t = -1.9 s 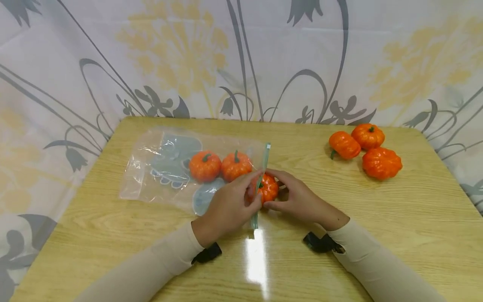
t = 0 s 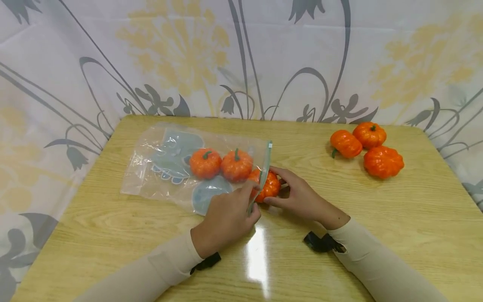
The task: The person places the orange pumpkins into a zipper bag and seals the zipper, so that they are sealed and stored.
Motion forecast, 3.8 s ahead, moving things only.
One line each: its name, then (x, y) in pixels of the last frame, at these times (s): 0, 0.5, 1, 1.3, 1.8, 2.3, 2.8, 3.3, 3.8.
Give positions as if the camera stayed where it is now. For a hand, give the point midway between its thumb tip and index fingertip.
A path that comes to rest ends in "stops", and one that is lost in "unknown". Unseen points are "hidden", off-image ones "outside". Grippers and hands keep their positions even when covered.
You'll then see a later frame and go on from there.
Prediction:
small orange pumpkin: (264, 185) (263, 186) (260, 181) (258, 177) (256, 173) (256, 171) (254, 169) stops
right hand: (267, 183) (265, 185) (266, 181) (265, 176) (266, 172) (270, 171) (271, 170) (270, 169) (281, 164)

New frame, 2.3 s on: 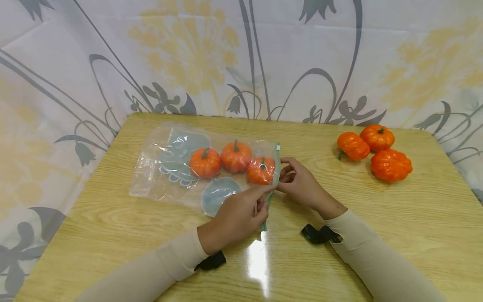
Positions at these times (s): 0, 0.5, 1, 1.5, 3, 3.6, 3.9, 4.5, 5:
small orange pumpkin: (353, 146) (353, 146) (353, 146) (353, 146) (353, 146) (352, 146) (351, 147) (347, 150) (334, 149)
right hand: (276, 172) (276, 170) (276, 169) (287, 165) (334, 144) (338, 141) (339, 141) (340, 147) (331, 145)

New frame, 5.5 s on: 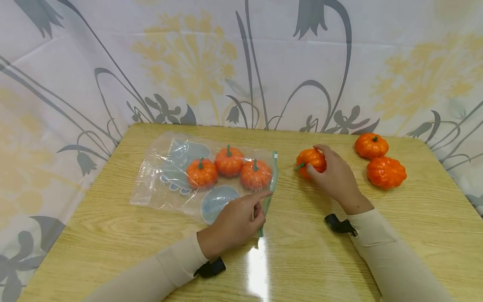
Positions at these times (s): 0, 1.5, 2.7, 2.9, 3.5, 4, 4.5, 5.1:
small orange pumpkin: (312, 164) (289, 185) (282, 195) (281, 195) (277, 190) (275, 189) stops
right hand: (312, 156) (288, 174) (278, 181) (278, 181) (278, 177) stops

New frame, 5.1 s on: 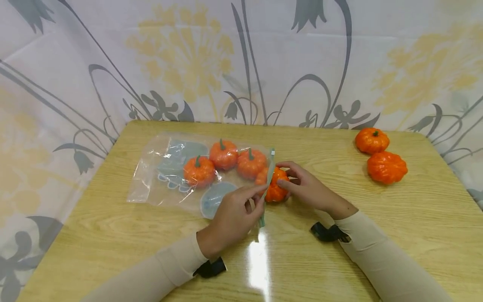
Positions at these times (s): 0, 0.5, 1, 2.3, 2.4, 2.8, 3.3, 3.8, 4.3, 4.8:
small orange pumpkin: (272, 185) (270, 186) (267, 185) (266, 180) (264, 180) (260, 181) (259, 182) stops
right hand: (278, 172) (275, 179) (272, 182) (273, 178) (273, 178) (271, 177) (271, 180) stops

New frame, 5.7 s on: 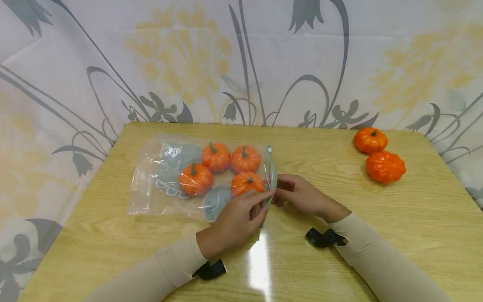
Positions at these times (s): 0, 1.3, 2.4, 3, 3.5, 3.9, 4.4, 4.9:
right hand: (270, 187) (300, 187) (331, 163) (350, 157) (363, 154) (367, 154) (367, 156) (372, 162)

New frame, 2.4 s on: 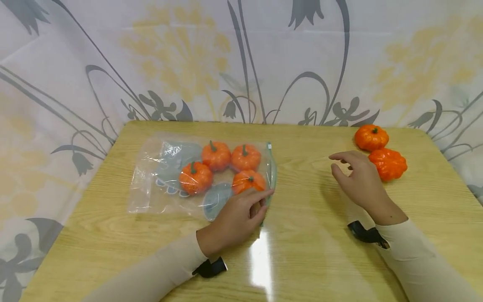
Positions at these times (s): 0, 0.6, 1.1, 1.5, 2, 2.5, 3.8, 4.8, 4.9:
small orange pumpkin: (387, 164) (387, 164) (387, 164) (386, 164) (385, 163) (382, 162) (343, 161) (320, 169) (319, 169)
right hand: (331, 161) (351, 154) (364, 152) (367, 152) (368, 154) (373, 160) (339, 155) (319, 161) (318, 162)

